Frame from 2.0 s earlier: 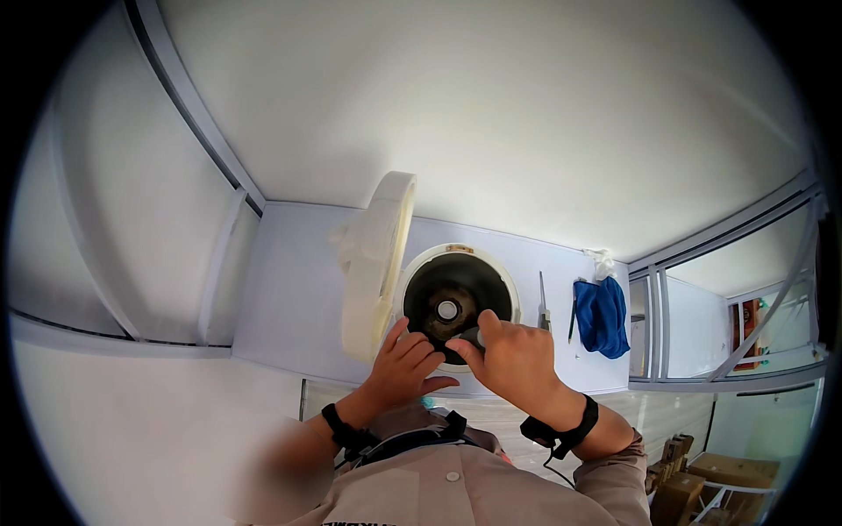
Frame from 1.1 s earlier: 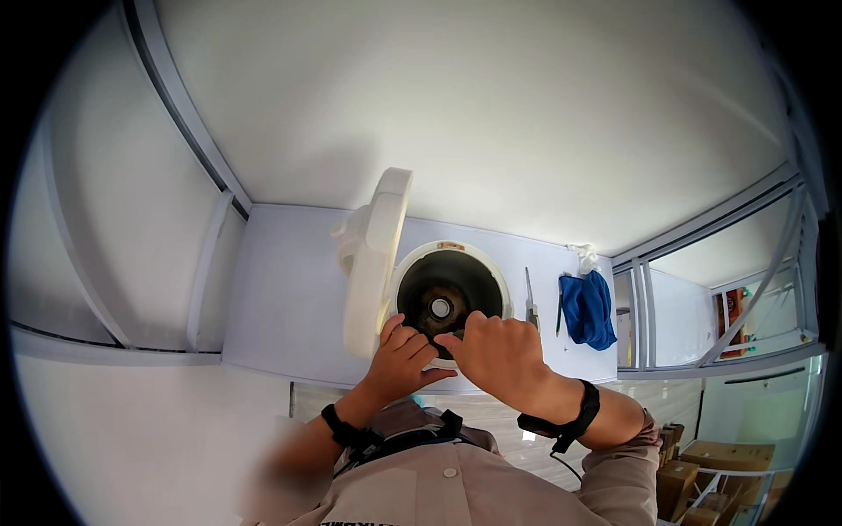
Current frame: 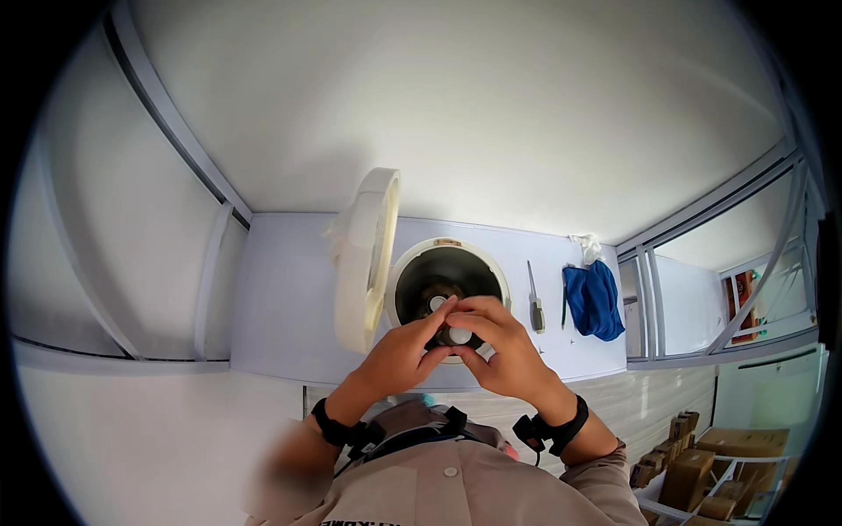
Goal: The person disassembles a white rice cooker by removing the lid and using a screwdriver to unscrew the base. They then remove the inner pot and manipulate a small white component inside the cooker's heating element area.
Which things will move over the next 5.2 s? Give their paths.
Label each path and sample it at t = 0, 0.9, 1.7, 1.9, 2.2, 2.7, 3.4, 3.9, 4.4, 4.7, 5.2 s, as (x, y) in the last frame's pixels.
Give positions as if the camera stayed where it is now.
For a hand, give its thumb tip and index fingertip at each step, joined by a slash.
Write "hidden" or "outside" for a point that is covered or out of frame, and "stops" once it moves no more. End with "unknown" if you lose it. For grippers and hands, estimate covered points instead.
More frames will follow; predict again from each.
large gray-handled screwdriver: (454, 335) (458, 336) (439, 344) (457, 339) (444, 339) (441, 341) (446, 335) (445, 341) (453, 336) stops
left hand: (453, 354)/(453, 296) (464, 351)/(476, 296) (454, 360)/(464, 335) (453, 355)/(457, 326) (459, 355)/(461, 326) (457, 358)/(462, 328) (450, 353)/(462, 314) (450, 357)/(462, 331) (452, 353)/(452, 324) (445, 354)/(455, 328) (450, 347)/(464, 324)
right hand: (455, 351)/(449, 320) (461, 350)/(456, 323) (458, 356)/(445, 331) (461, 356)/(467, 329) (455, 349)/(462, 331) (459, 353)/(454, 328) (455, 366)/(452, 324) (469, 358)/(460, 341) (462, 355)/(465, 325) (470, 351)/(460, 317) (462, 354)/(468, 327)

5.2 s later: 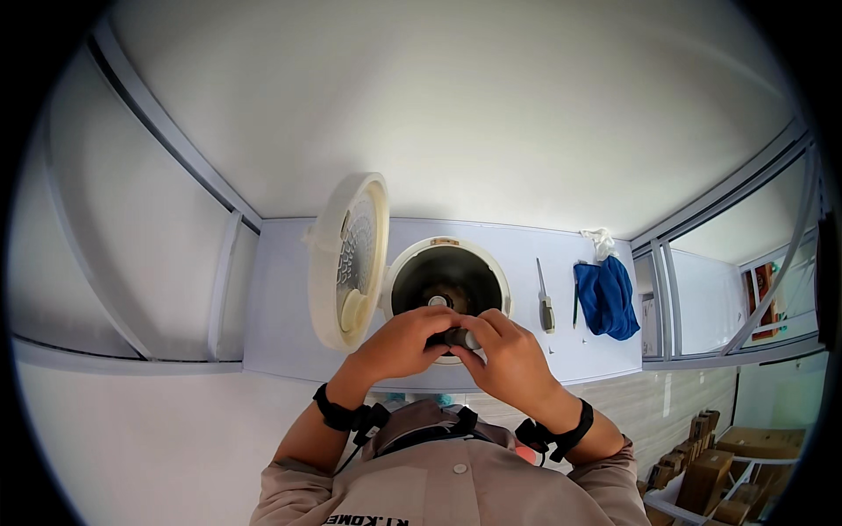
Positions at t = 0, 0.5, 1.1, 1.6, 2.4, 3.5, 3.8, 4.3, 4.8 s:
large gray-handled screwdriver: (453, 337) (465, 337) (484, 338) (572, 332) (609, 320) (505, 304) (509, 297) stops
left hand: (451, 348)/(465, 325) (430, 326)/(461, 313) (425, 324)/(440, 315) (438, 331)/(444, 302) (444, 335)/(443, 280) (447, 335)/(448, 278) (449, 336)/(450, 278) (449, 336)/(449, 280) (452, 337)/(456, 284)
right hand: (462, 355)/(467, 328) (475, 355)/(474, 334) (489, 355)/(491, 337) (530, 342)/(543, 319) (600, 325)/(618, 303) (491, 292)/(509, 275) (504, 284)/(521, 271) (467, 388)/(472, 360) (466, 398)/(454, 366)

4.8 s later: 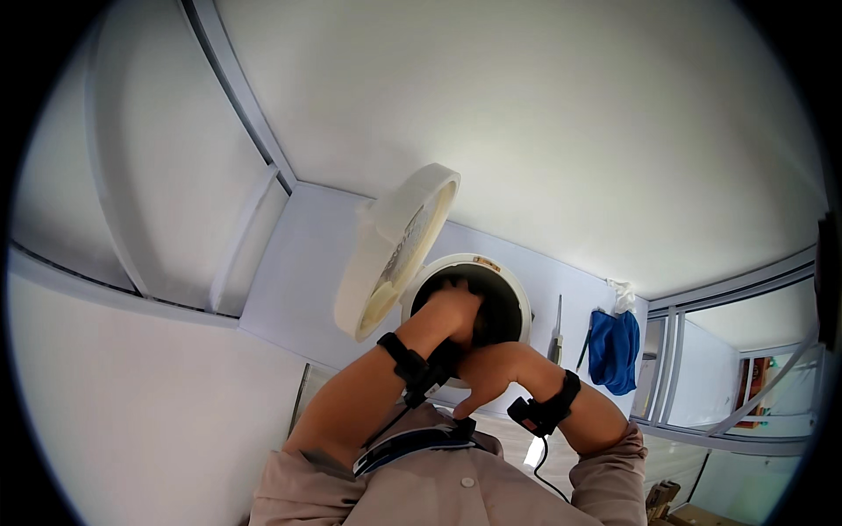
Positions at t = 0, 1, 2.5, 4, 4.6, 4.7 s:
left hand: (460, 351)/(476, 298) (458, 355)/(478, 302) (429, 366)/(427, 364) (417, 361)/(409, 359) (424, 363)/(416, 362) (423, 363)/(416, 362)
right hand: (459, 415)/(454, 379) (442, 417)/(447, 379) (430, 415)/(441, 385) (430, 410)/(452, 382) stops

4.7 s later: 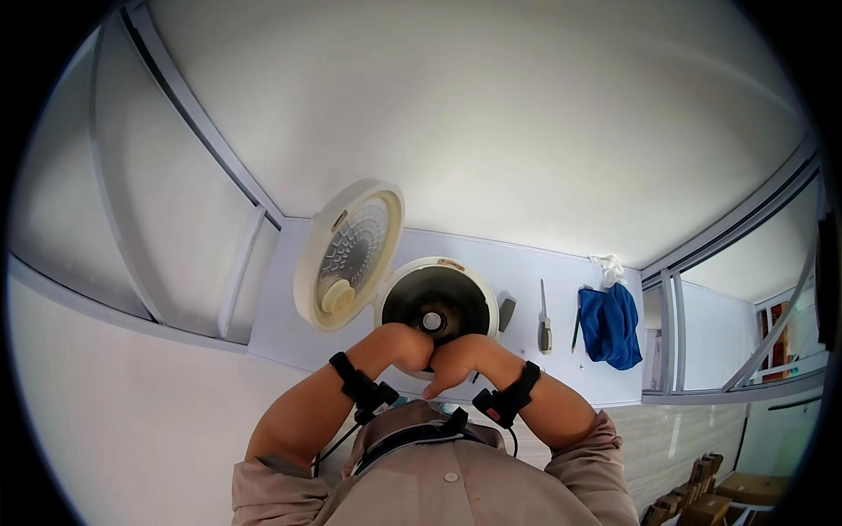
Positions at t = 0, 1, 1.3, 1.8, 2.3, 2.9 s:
large gray-handled screwdriver: (504, 321) (504, 321) (505, 317) (463, 332) (427, 349) (425, 358)
left hand: (416, 364)/(411, 364) (408, 329)/(423, 325) (416, 323)/(430, 318) (392, 330)/(414, 314) stops
right hand: (424, 400)/(445, 382) (497, 321)/(525, 303) (498, 322)/(521, 304) (483, 375)/(510, 336) (449, 380)/(459, 352) (443, 389)/(454, 364)

